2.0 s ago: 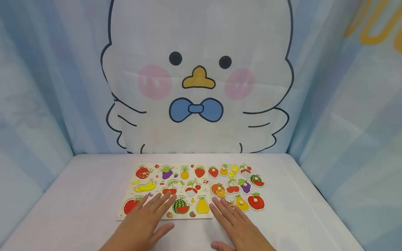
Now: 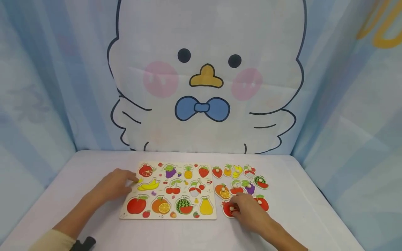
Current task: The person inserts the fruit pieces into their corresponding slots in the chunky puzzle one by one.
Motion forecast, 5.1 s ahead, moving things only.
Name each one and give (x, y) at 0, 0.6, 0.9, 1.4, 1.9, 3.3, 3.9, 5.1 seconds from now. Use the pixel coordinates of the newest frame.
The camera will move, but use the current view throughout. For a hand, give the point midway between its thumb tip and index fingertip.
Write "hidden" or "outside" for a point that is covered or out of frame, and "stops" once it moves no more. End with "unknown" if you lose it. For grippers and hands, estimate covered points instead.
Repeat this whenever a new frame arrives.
red pomegranate puzzle piece: (231, 208) (230, 209) (229, 207) (218, 196) (196, 183) (150, 172) (145, 170) (144, 171)
right hand: (230, 210) (229, 209) (229, 207) (218, 196) (197, 182) (153, 172) (147, 170) (147, 169)

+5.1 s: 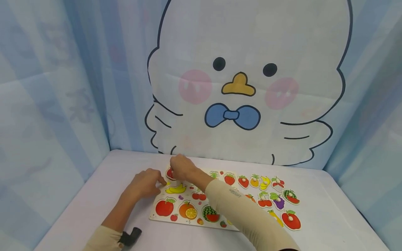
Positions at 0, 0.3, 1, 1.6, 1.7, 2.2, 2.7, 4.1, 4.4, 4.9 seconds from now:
purple grape puzzle piece: (278, 202) (278, 202) (278, 202) (278, 202) (278, 202) (278, 202) (278, 202) (278, 201) (278, 196) (261, 189)
right hand: (174, 172) (173, 173) (173, 173) (177, 171) (181, 169) (213, 160) (253, 165) (276, 198) (275, 194) (259, 187)

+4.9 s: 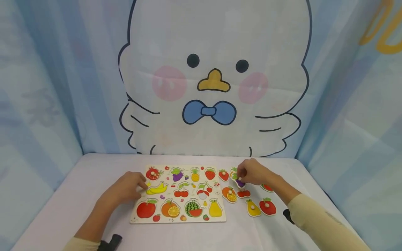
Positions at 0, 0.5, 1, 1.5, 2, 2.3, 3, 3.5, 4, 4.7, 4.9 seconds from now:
purple grape puzzle piece: (239, 181) (219, 178) (200, 174) (183, 174) (177, 175) stops
right hand: (238, 180) (219, 176) (201, 172) (185, 172) (177, 173) (177, 173) (178, 173) (181, 171) (201, 169) (230, 174) (235, 175)

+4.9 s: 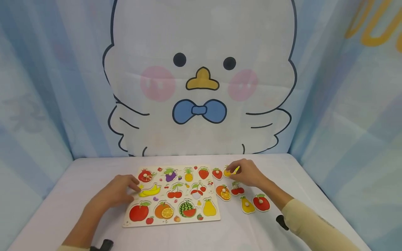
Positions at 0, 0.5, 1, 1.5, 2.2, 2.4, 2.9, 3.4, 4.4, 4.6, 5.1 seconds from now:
pineapple puzzle piece: (227, 172) (228, 173) (227, 173) (227, 170) (215, 170) (208, 171) (196, 176) (190, 177) stops
right hand: (228, 173) (229, 170) (228, 170) (227, 166) (214, 166) (209, 167) (196, 172) (191, 173) stops

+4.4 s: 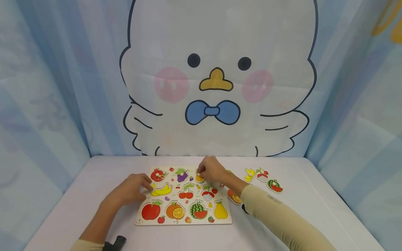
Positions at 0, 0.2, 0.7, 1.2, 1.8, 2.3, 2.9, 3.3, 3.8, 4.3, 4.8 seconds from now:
red strawberry puzzle piece: (229, 173) (229, 173) (229, 173) (229, 173) (229, 173) (229, 176) (229, 176) (228, 174) (219, 175) (215, 175) (215, 176)
right hand: (199, 173) (199, 174) (199, 175) (200, 173) (214, 168) (227, 173) (228, 173) (228, 170) (220, 171) (215, 172) (214, 172)

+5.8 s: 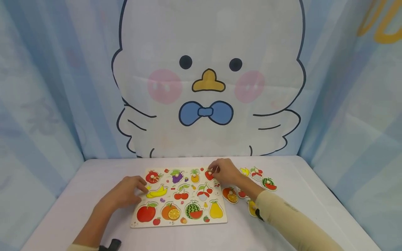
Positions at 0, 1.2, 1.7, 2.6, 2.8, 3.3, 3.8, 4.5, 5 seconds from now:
yellow banana puzzle piece: (245, 172) (243, 176) (241, 176) (206, 182) (197, 185) (172, 191) (156, 192) (151, 192) (151, 192)
right hand: (212, 172) (242, 174) (240, 173) (210, 179) (200, 182) (176, 188) (162, 189) (155, 190) (154, 191)

